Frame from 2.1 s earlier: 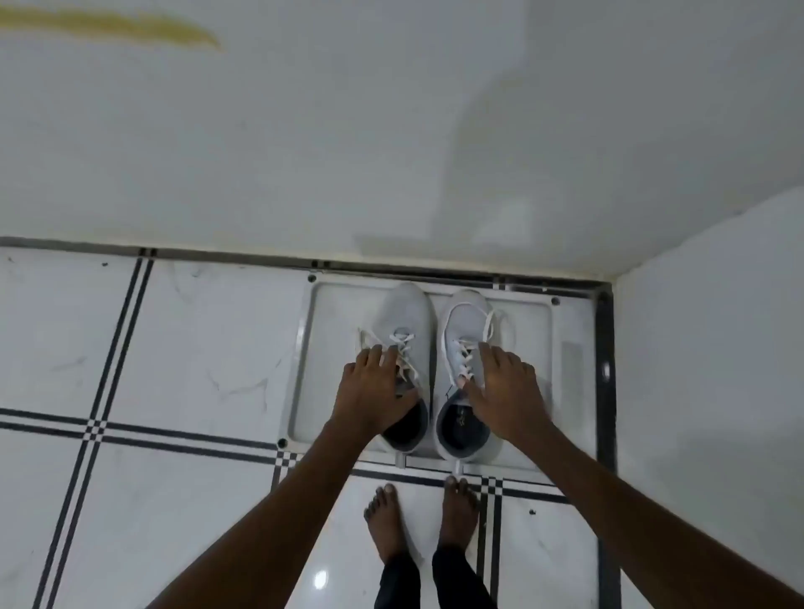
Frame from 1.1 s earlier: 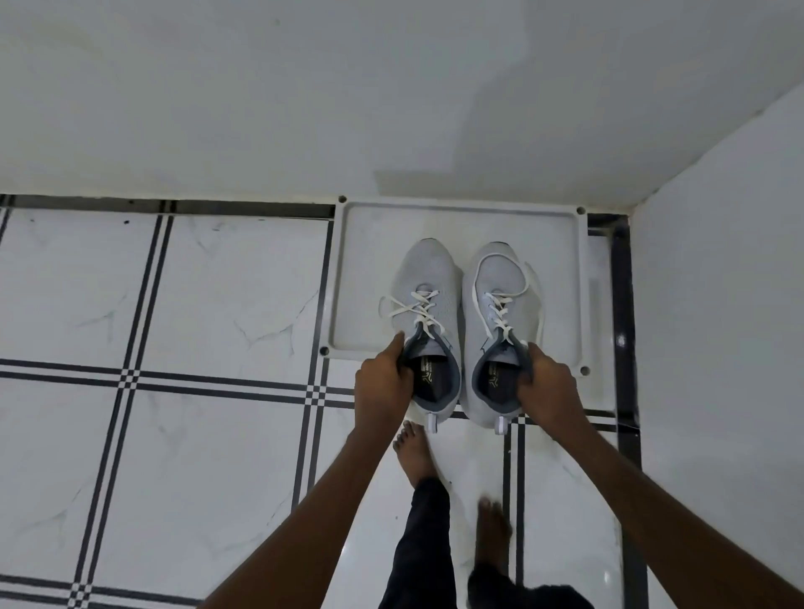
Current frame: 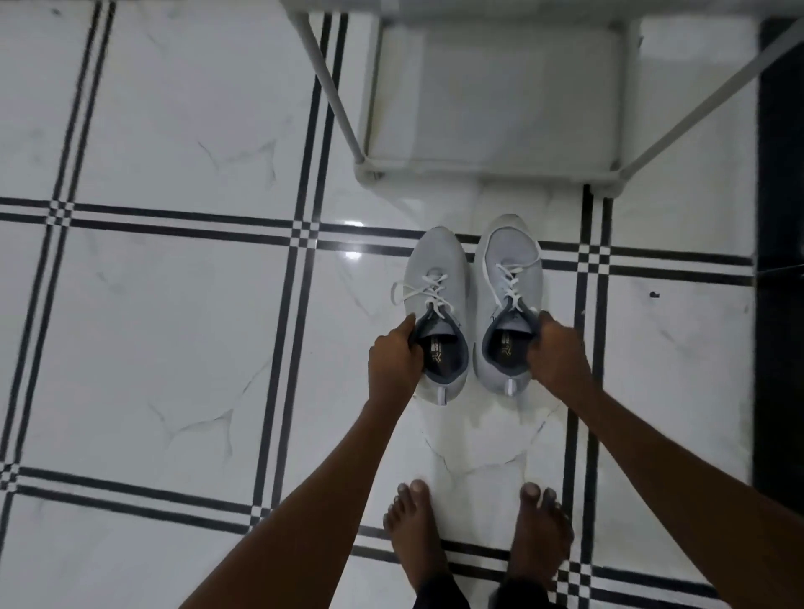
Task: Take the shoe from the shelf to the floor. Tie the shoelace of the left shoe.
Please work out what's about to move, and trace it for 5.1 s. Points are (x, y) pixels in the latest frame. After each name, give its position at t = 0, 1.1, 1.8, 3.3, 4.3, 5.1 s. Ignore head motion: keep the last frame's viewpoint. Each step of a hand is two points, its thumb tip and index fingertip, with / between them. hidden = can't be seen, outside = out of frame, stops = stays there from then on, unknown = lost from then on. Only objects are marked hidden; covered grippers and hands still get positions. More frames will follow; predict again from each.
grey sneaker with white laces: (437, 314) (377, 298) (367, 302) (356, 304) (348, 314) (353, 306)
grey sneaker with white laces: (507, 305) (483, 287) stops
left hand: (407, 344)/(412, 312) (361, 297)/(356, 305) (316, 299)/(320, 309) (326, 295)/(312, 296) (352, 254)/(353, 273) (314, 284)/(319, 282)
right hand: (537, 341)/(535, 333) (376, 277)/(377, 284) (422, 245)/(413, 236) (387, 297)/(389, 299) (344, 239)/(343, 250) (399, 252)/(394, 255)

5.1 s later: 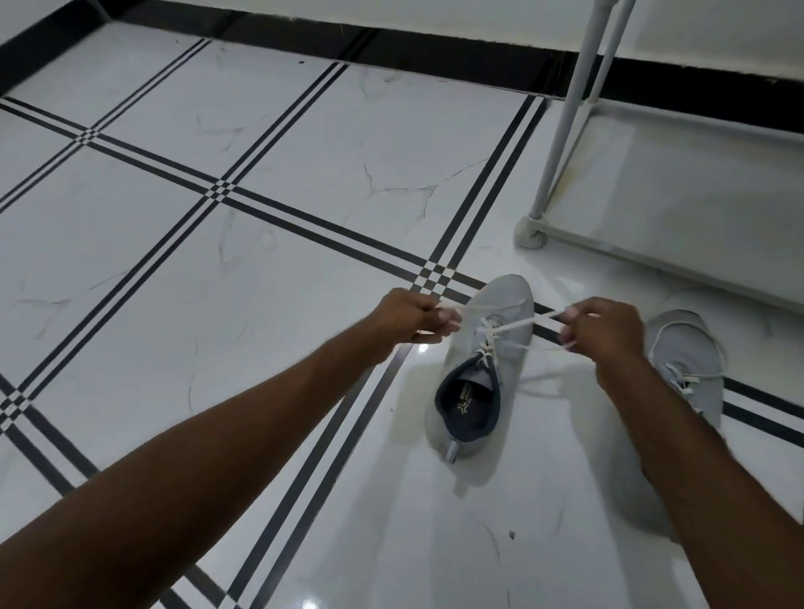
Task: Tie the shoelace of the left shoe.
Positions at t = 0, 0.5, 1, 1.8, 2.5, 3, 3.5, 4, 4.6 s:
left hand: (445, 316)/(449, 318) (466, 344)/(466, 336) (461, 350)/(458, 343) (443, 348)/(447, 354) (486, 321)/(501, 312) (495, 332)/(504, 335) (502, 337)/(496, 342) (487, 340)/(484, 338) (462, 382)/(461, 371)
right hand: (565, 319)/(560, 318) (493, 357)/(487, 344) (500, 354)/(496, 353) (536, 378)/(541, 382) (509, 330)/(493, 321) (505, 333)/(500, 317) (508, 344)/(510, 333) (519, 348)/(513, 350) (530, 369)/(525, 347)

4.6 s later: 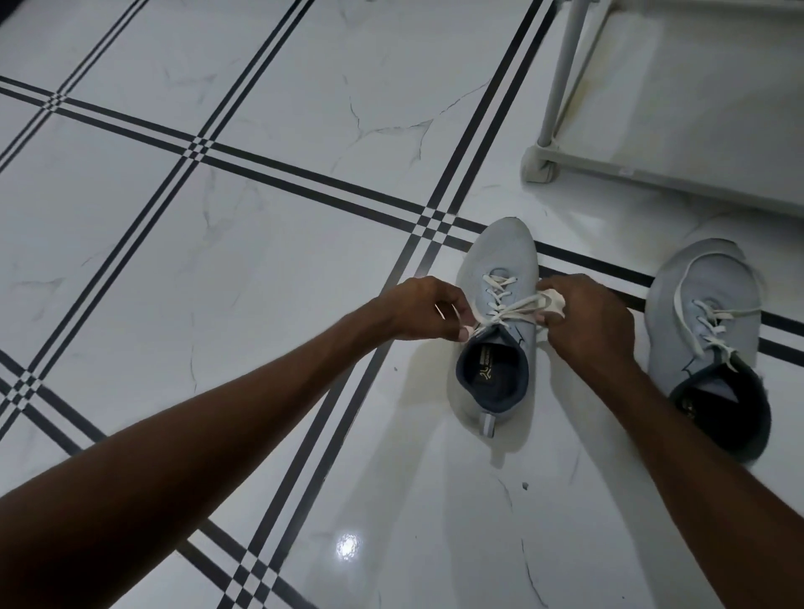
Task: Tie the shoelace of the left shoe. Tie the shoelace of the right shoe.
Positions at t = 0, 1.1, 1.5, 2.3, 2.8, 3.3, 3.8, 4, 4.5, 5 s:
grey sneaker with white laces: (498, 324) (497, 341) (500, 337) (503, 332) (560, 328) stops
grey sneaker with white laces: (710, 349) (710, 349) (710, 349) (710, 349) (734, 360) (750, 365) (719, 377) (731, 378) (748, 380) (769, 382)
left hand: (466, 335)/(466, 324) (476, 351)/(471, 342) (472, 335)/(471, 332) (461, 340)/(456, 327) (677, 317)/(660, 317) (686, 347)/(674, 338) (611, 343)/(624, 361) (648, 319)/(632, 320) (723, 309)/(724, 320) (778, 299)/(755, 331)
right hand: (541, 316)/(536, 293) (522, 348)/(511, 338) (520, 327)/(513, 330) (522, 327)/(513, 317) (749, 324)/(748, 336) (773, 380)/(778, 386) (787, 420)/(779, 419) (786, 396)/(795, 380) outside/(797, 309) (767, 315)/(758, 330)

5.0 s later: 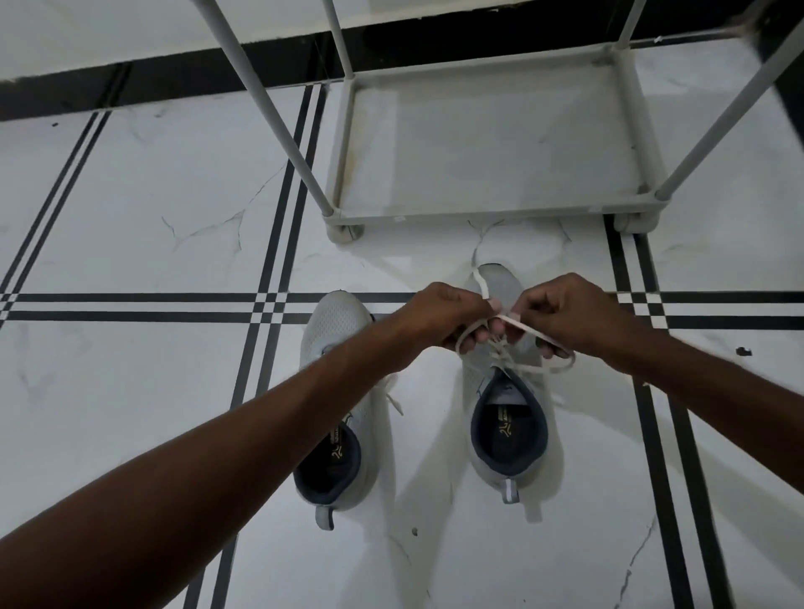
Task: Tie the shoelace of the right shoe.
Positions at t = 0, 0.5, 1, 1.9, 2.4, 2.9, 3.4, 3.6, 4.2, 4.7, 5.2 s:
grey sneaker with white laces: (505, 379) (503, 378) (498, 362) (499, 363) (498, 374) (496, 377) (486, 370) stops
left hand: (502, 303)/(502, 331) (485, 315)/(488, 307) (432, 368)/(412, 360) (488, 381)/(476, 366) (426, 387)/(442, 391) (428, 390)/(429, 395) (474, 332)/(480, 337) (477, 318)/(485, 328) (476, 337)/(491, 336) (487, 338)/(490, 350) (485, 346)/(487, 341)
right hand: (509, 314)/(509, 328) (492, 331)/(478, 334) (593, 319)/(576, 305) (522, 354)/(515, 353) (558, 381)/(540, 382) (551, 378)/(550, 385) (501, 351)/(498, 356) (500, 348)/(492, 345) (491, 334)/(479, 319) (497, 348)/(498, 332) (502, 356)/(482, 357)

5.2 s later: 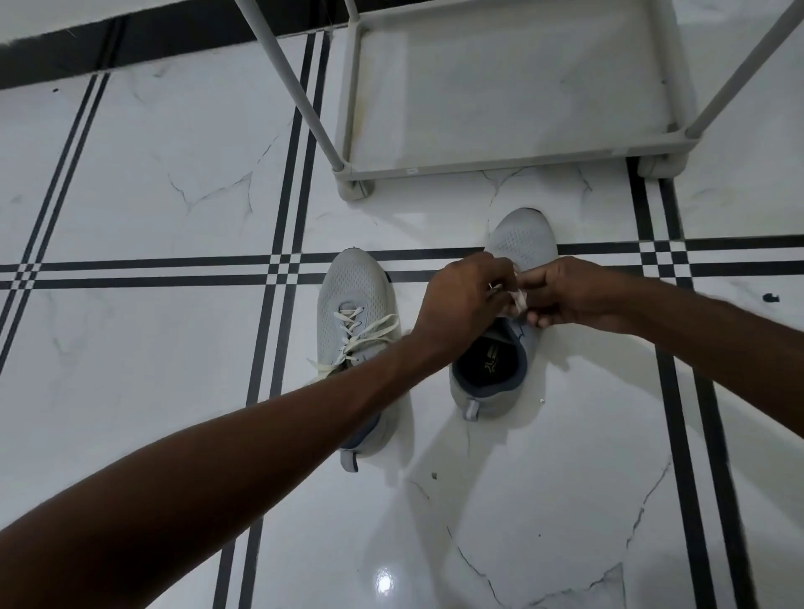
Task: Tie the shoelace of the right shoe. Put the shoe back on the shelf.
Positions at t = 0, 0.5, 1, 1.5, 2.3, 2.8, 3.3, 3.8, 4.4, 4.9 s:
grey sneaker with white laces: (357, 347) (357, 347) (357, 347) (357, 347) (357, 347) (357, 347) (373, 334) (359, 283) hidden hidden
grey sneaker with white laces: (502, 314) (507, 317) (507, 317) (507, 317) (499, 319) (495, 320) (481, 313) (467, 271) hidden hidden
left hand: (503, 295)/(505, 290) (437, 344)/(452, 349) (488, 340)/(482, 317) (464, 318)/(477, 318) (441, 338)/(452, 343) (354, 340)/(328, 292) (377, 385)/(362, 369) (367, 344)/(362, 323) unknown
right hand: (520, 306)/(500, 307) (573, 308)/(555, 305) (526, 311)/(508, 299) (518, 300)/(507, 301) (523, 312)/(517, 316) (532, 318)/(554, 301) (493, 355)/(507, 335) (500, 311)/(499, 296) unknown

